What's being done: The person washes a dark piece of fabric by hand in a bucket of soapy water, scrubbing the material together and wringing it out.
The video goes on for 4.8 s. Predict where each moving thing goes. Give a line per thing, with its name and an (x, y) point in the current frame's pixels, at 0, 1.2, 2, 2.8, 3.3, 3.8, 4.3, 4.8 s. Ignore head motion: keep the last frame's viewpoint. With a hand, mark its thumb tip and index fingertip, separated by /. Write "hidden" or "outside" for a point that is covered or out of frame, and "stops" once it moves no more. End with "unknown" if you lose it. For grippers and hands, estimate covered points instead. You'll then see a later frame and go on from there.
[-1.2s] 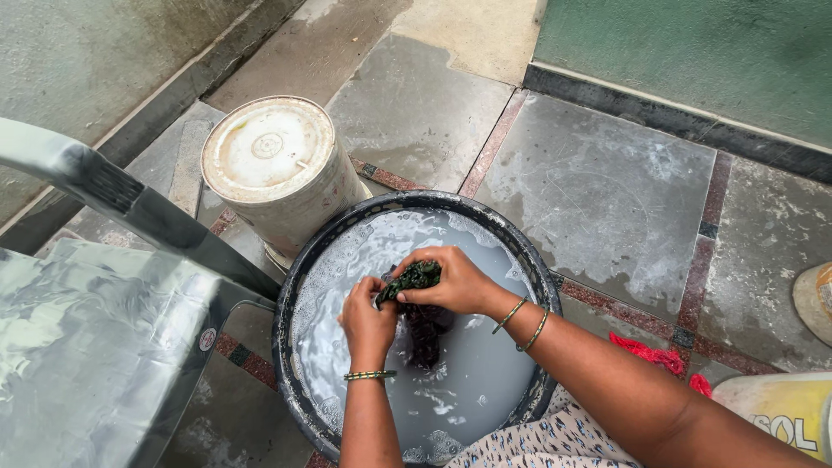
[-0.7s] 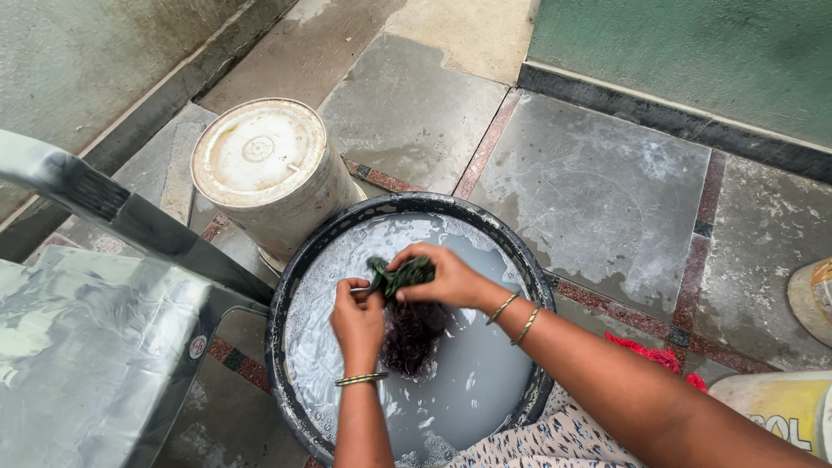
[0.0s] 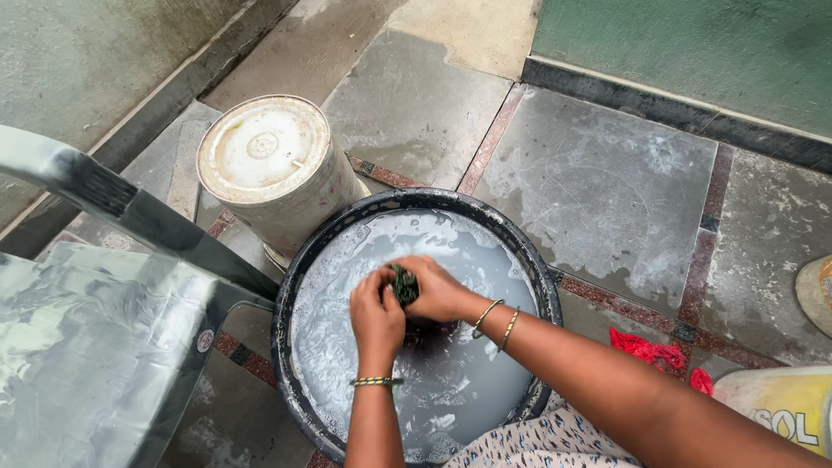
dark green and maroon cloth: (416, 309) (398, 320) hidden (408, 304) (395, 314) (431, 337) (444, 327) (445, 367)
left hand: (388, 289)/(390, 278) (395, 350)/(392, 330) (406, 355)/(402, 349) (390, 326)/(377, 315) (358, 296)/(367, 317) (379, 290)/(382, 305) (398, 269)/(408, 292) (341, 282)/(375, 306)
right hand: (396, 305)/(385, 264) (423, 338)/(409, 311) (447, 353)/(447, 347) (407, 278)/(407, 264) (397, 272)/(397, 281) (394, 291)/(401, 306) (410, 258)/(418, 274) (393, 306)/(397, 313)

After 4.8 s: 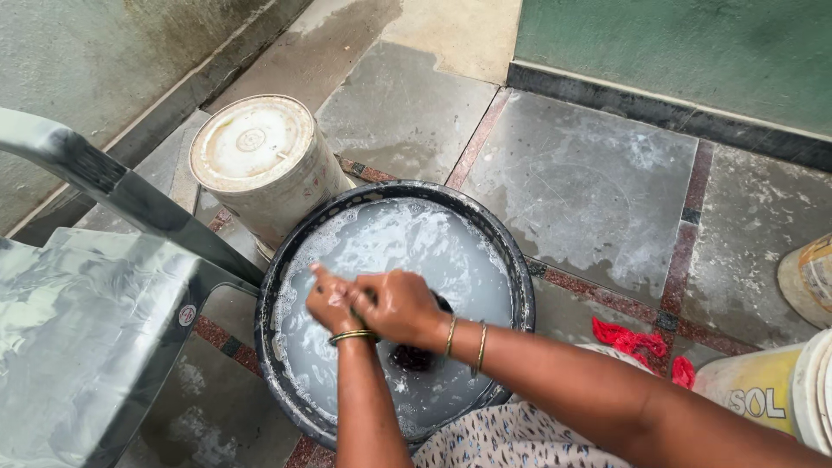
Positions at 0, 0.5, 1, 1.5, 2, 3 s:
dark green and maroon cloth: (410, 341) (410, 321) (408, 322) (413, 294) (412, 331) (390, 321)
left hand: (313, 262)/(346, 285) (336, 263)/(361, 290) (314, 259)/(351, 285) (313, 257)/(345, 285) (349, 259)/(369, 285) (320, 254)/(346, 279)
right hand: (356, 279)/(363, 288) (371, 247)/(382, 266) (368, 263)/(369, 273) (358, 269)/(358, 274) (364, 249)/(370, 270) (359, 281)/(373, 277)

